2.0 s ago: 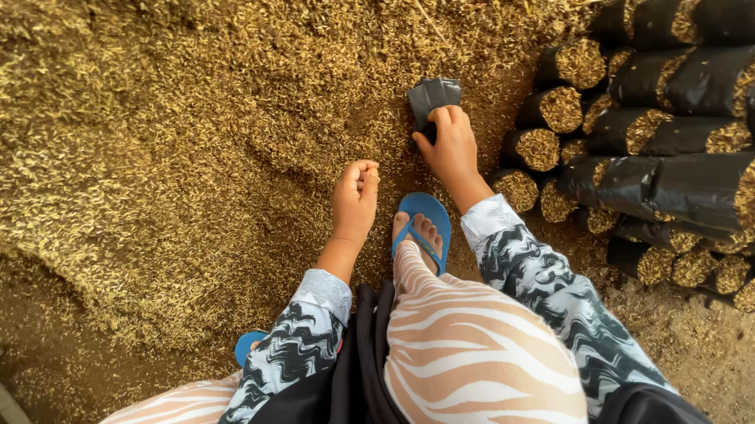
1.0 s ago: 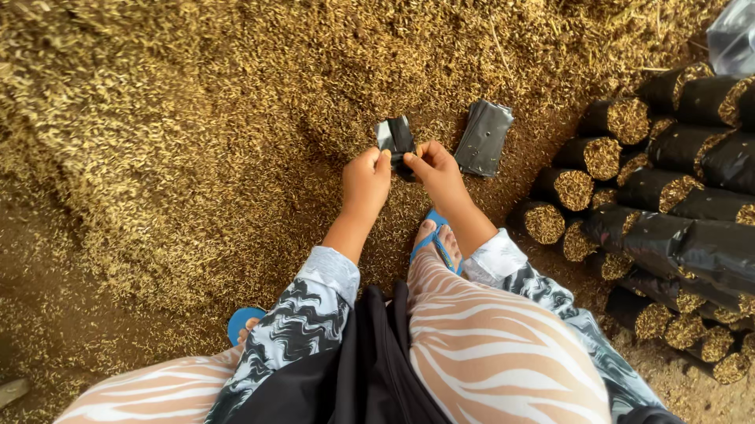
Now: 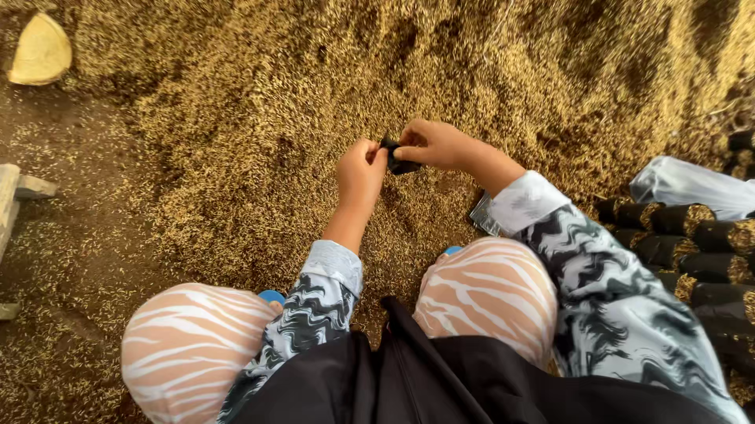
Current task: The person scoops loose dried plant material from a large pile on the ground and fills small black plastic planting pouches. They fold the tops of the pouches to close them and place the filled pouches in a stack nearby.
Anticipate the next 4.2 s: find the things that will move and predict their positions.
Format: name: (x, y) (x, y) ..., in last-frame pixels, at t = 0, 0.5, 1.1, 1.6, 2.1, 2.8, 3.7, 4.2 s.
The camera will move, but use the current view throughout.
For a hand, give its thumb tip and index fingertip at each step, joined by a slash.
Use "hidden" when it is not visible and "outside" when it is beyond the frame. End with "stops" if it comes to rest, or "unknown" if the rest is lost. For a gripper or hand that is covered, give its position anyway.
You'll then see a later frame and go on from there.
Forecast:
small black plastic planting pouch: (399, 158) (405, 143) (413, 177) (408, 176) (409, 163) (402, 158) (406, 172) (408, 162)
left hand: (386, 152)/(381, 156) (400, 150)/(390, 134) (400, 175)/(397, 169) (394, 183)/(396, 182) (388, 173)/(388, 174) (386, 166)/(384, 165) (385, 161)/(382, 157) (385, 164)/(380, 159)
right hand: (402, 156)/(409, 144) (417, 126)/(417, 123) (431, 171)/(433, 163) (423, 173)/(421, 162) (439, 138)/(445, 145) (413, 154)/(420, 151) (402, 152)/(400, 162) (413, 141)/(410, 148)

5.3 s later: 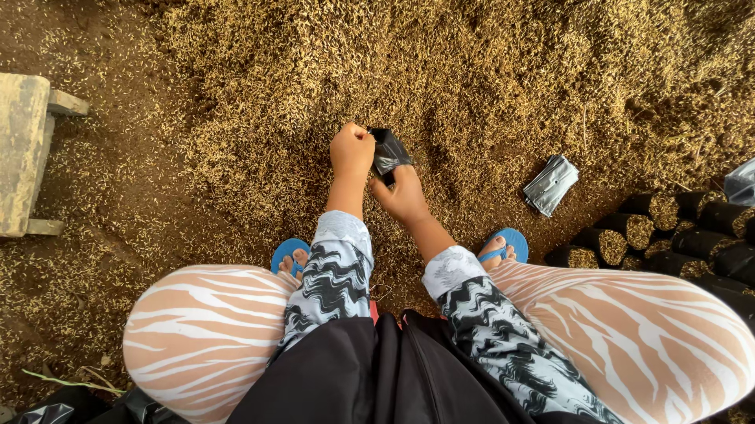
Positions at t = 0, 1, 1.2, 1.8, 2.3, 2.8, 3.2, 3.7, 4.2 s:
small black plastic planting pouch: (388, 154) (387, 140) (400, 148) (414, 166) (417, 164) (420, 172) (418, 166) (418, 159) (416, 157)
left hand: (368, 137)/(366, 138) (376, 124)/(374, 124) (385, 129)/(382, 128) (405, 149)/(400, 146) (407, 148)/(404, 146) (409, 152)/(407, 146) (407, 152)/(403, 151) (404, 155)/(398, 149) (407, 169)/(394, 156)
right hand: (374, 181)/(383, 169) (439, 141)/(432, 140) (472, 169)/(497, 177) (424, 147)/(446, 122) (453, 127)/(456, 122) (425, 146)/(428, 140) (425, 164)/(439, 154) (428, 157)/(435, 146) (471, 93)/(471, 75)

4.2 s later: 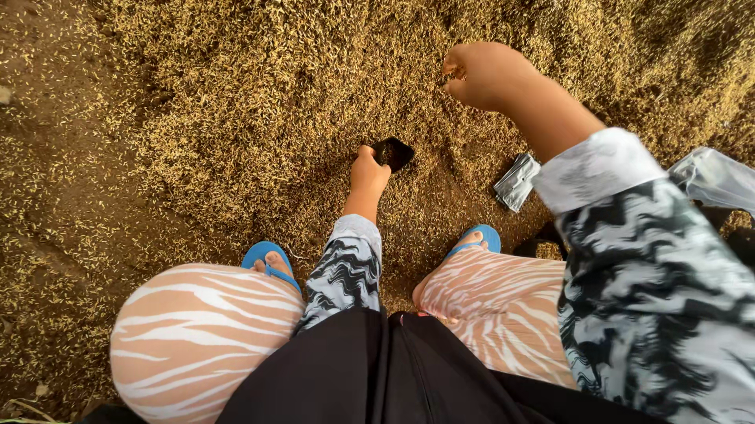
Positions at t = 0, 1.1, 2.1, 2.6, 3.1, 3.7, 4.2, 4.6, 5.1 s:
small black plastic planting pouch: (393, 154) (388, 155) (386, 145) (399, 163) (399, 156) (400, 159) (407, 156) (402, 157) (413, 158)
left hand: (384, 166)/(371, 153) (383, 163)/(371, 145) (367, 141)/(370, 141) (386, 158)/(389, 157) (385, 165)/(378, 151) (389, 160)/(384, 160) (406, 168)/(403, 169) (401, 171)/(399, 171) (412, 150)/(405, 134)
right hand: (452, 90)/(451, 73) (420, 129)/(420, 121) (401, 182)/(382, 168) (413, 161)/(416, 157) (432, 144)/(443, 124) (437, 142)/(434, 135) (421, 188)/(410, 167) (408, 187)/(403, 173) (424, 169)/(430, 170)

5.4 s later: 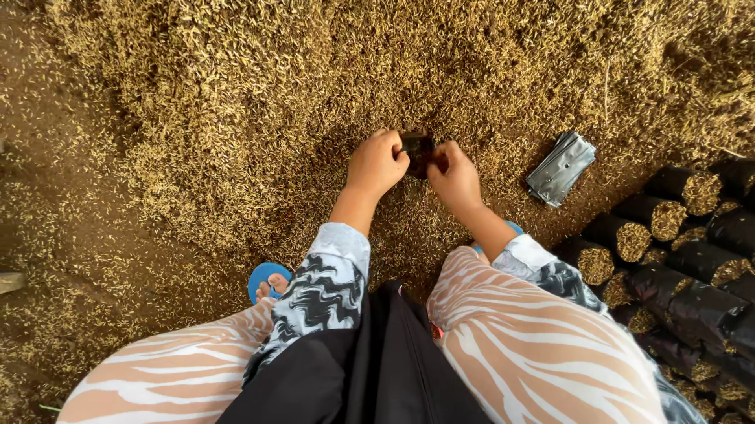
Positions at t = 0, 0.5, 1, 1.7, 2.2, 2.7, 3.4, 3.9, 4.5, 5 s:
small black plastic planting pouch: (416, 154) (409, 157) (415, 153) (425, 162) (412, 159) (400, 156) (405, 162) stops
left hand: (401, 157)/(392, 157) (399, 151)/(391, 129) (399, 146)/(399, 147) (424, 148)/(421, 144) (397, 158)/(382, 174) (408, 169)/(411, 190) (387, 170)/(380, 183) (398, 172)/(388, 180) stops
right hand: (431, 167)/(439, 158) (422, 174)/(418, 160) (416, 188)/(409, 155) (456, 158)/(474, 135) (439, 162)/(437, 151) (426, 150)/(420, 142) (426, 150)/(439, 148) (451, 104)/(450, 75) (426, 150)/(425, 138) (418, 197)/(404, 166)

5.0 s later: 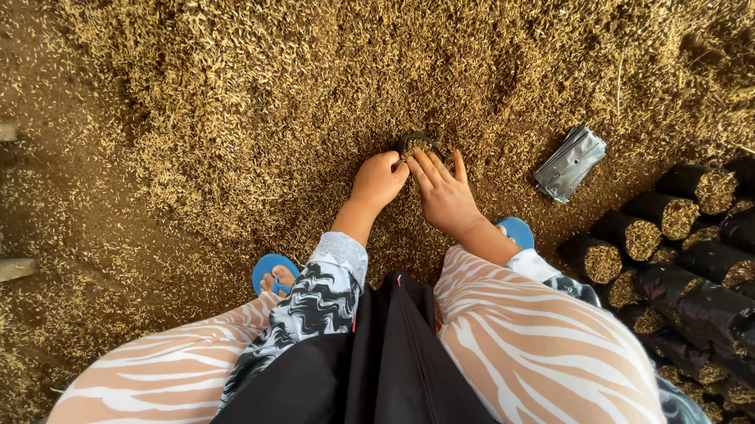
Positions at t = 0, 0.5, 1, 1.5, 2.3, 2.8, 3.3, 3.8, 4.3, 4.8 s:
left hand: (406, 166)/(396, 166) (409, 151)/(395, 144) (410, 141)/(405, 136) (412, 156)/(388, 167) (397, 161)/(390, 159) (396, 155)/(391, 159) (404, 153)/(389, 159) (406, 153)/(392, 159) (404, 150)/(391, 156) (401, 157)/(392, 158)
right hand: (425, 189)/(411, 157) (440, 161)/(439, 148) (421, 153)/(439, 141) (441, 149)/(444, 122) (428, 150)/(420, 137) (415, 191)/(406, 154) (416, 129)/(421, 124) (608, 94)/(651, 76) (447, 158)/(458, 135) (441, 130)/(433, 130)

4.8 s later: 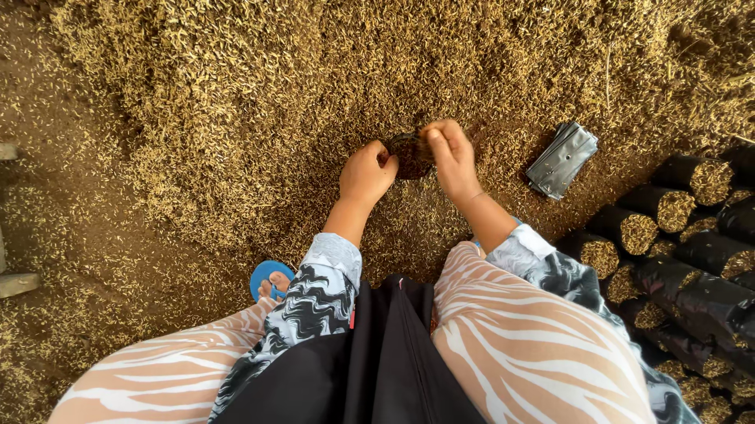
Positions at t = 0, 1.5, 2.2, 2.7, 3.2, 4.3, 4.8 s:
left hand: (394, 160)/(385, 161) (398, 150)/(383, 155) (402, 174)/(389, 180) (397, 174)/(390, 179) (403, 161)/(387, 167) (402, 143)/(395, 145) (390, 149)/(384, 165)
right hand: (432, 132)/(425, 132) (430, 161)/(429, 139) (421, 198)/(411, 166) (410, 187)/(402, 147) (405, 180)/(401, 135) (412, 144)/(413, 135) (406, 187)/(414, 137)

